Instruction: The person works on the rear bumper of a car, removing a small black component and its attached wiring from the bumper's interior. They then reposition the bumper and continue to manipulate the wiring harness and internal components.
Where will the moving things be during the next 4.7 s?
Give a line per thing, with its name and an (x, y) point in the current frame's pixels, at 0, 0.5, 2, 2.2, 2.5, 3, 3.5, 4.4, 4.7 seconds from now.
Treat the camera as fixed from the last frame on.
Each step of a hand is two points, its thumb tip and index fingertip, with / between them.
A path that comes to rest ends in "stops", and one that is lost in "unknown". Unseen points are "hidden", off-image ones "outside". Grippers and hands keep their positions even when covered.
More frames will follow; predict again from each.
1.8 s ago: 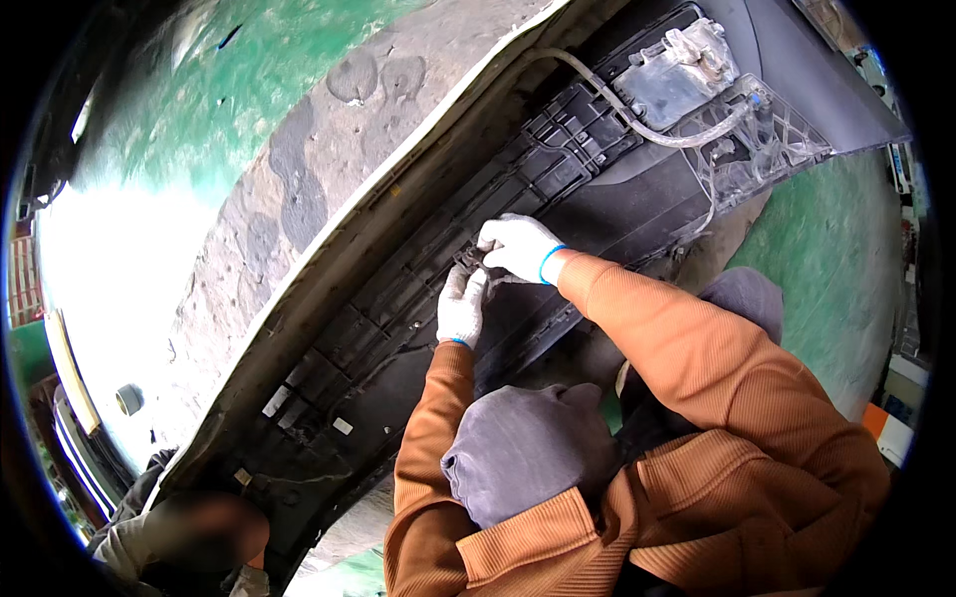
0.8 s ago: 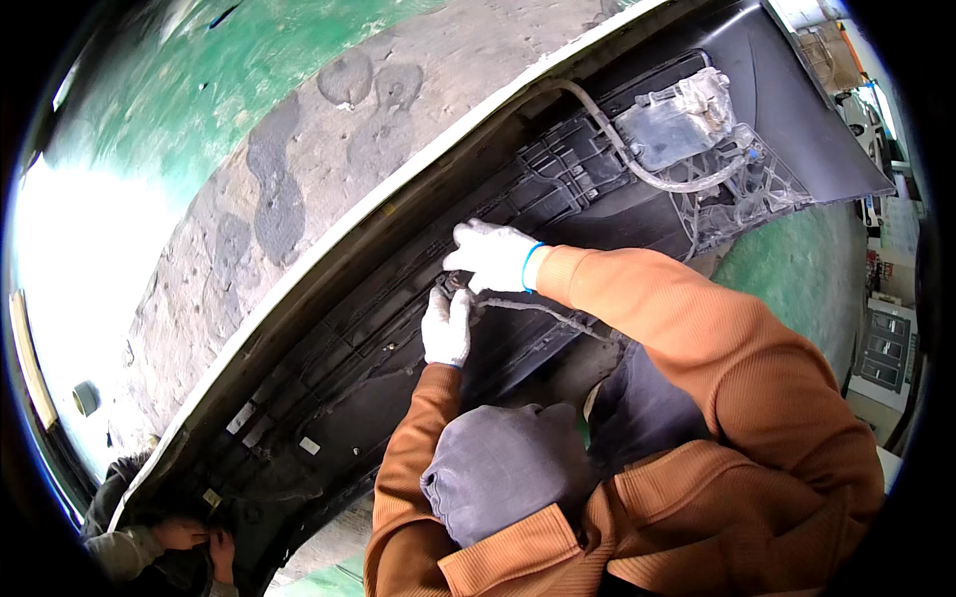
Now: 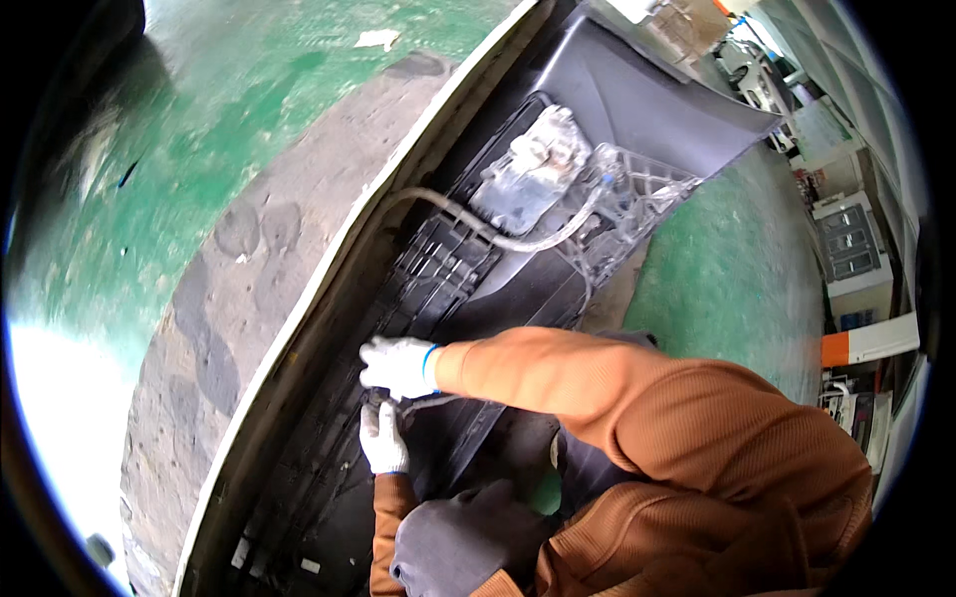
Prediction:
left hand: (387, 402)/(388, 393) (389, 407)/(388, 401) (381, 403)/(382, 397) (381, 401)/(382, 396) (383, 401)/(383, 396) (391, 398)/(391, 396) (391, 440)/(361, 428) (398, 438)/(382, 431) (379, 414)/(366, 406)
right hand: (393, 395)/(378, 381) (401, 391)/(378, 376) (402, 378)/(370, 365) (407, 378)/(377, 363) (402, 381)/(383, 364) stops

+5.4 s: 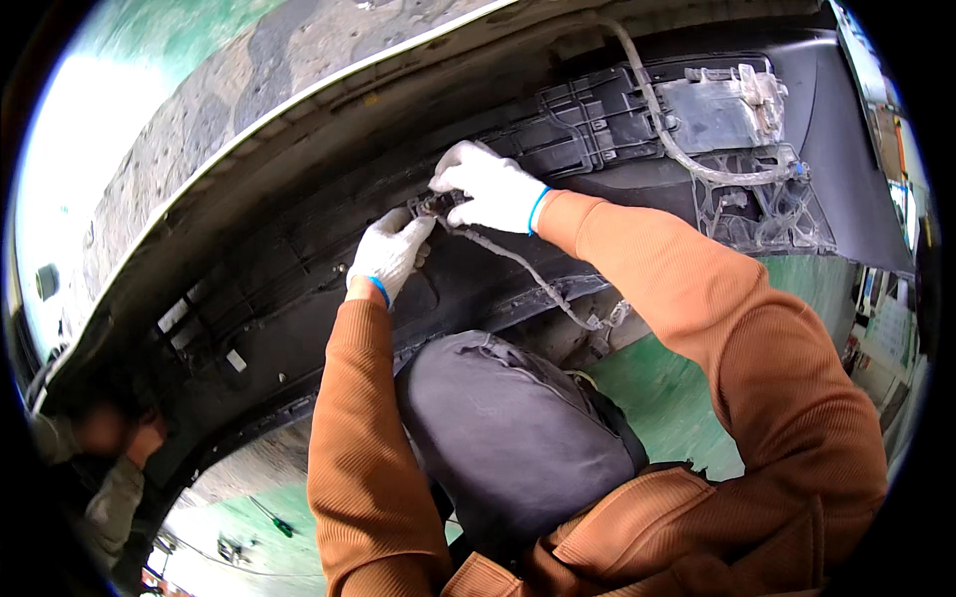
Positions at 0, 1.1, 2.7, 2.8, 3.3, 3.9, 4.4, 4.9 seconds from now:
small black camera module with attached wiring: (433, 204) (430, 210) (427, 212) (427, 213) (433, 212) (438, 204) (433, 211) (461, 360)
left hand: (430, 217)/(428, 220) (422, 223)/(415, 231) (429, 219)/(414, 223) (429, 221)/(418, 226) (441, 223)/(436, 229) (439, 218)/(438, 223) (431, 239)/(434, 229) (437, 382)/(432, 332)
right hand: (457, 218)/(440, 189) (463, 215)/(431, 188) (451, 220)/(445, 189) (452, 220)/(445, 190) (461, 220)/(447, 189) (463, 212)/(447, 185) (460, 211)/(441, 179) (508, 345)/(508, 315)

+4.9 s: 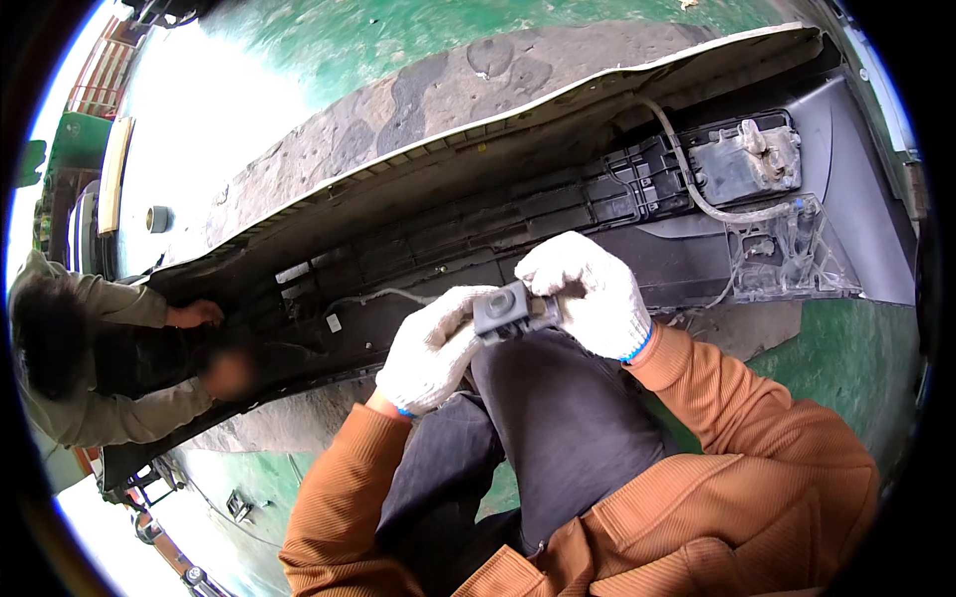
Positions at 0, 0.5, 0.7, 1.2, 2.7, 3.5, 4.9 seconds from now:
small black camera module with attached wiring: (508, 309) (529, 327) (524, 327) (534, 321) (507, 270) (527, 263) (520, 232)
left hand: (489, 324)/(495, 293) (507, 368)/(493, 302) (501, 364)/(484, 304) (511, 356)/(491, 300) (491, 287)/(486, 266) (515, 275)/(519, 277) (504, 232)/(513, 241)
right hand: (540, 305)/(539, 277) (570, 304)/(563, 297) (558, 311)/(554, 295) (557, 307)/(562, 285) (533, 275)/(543, 274) (543, 261)/(547, 259) (534, 230)/(545, 226)

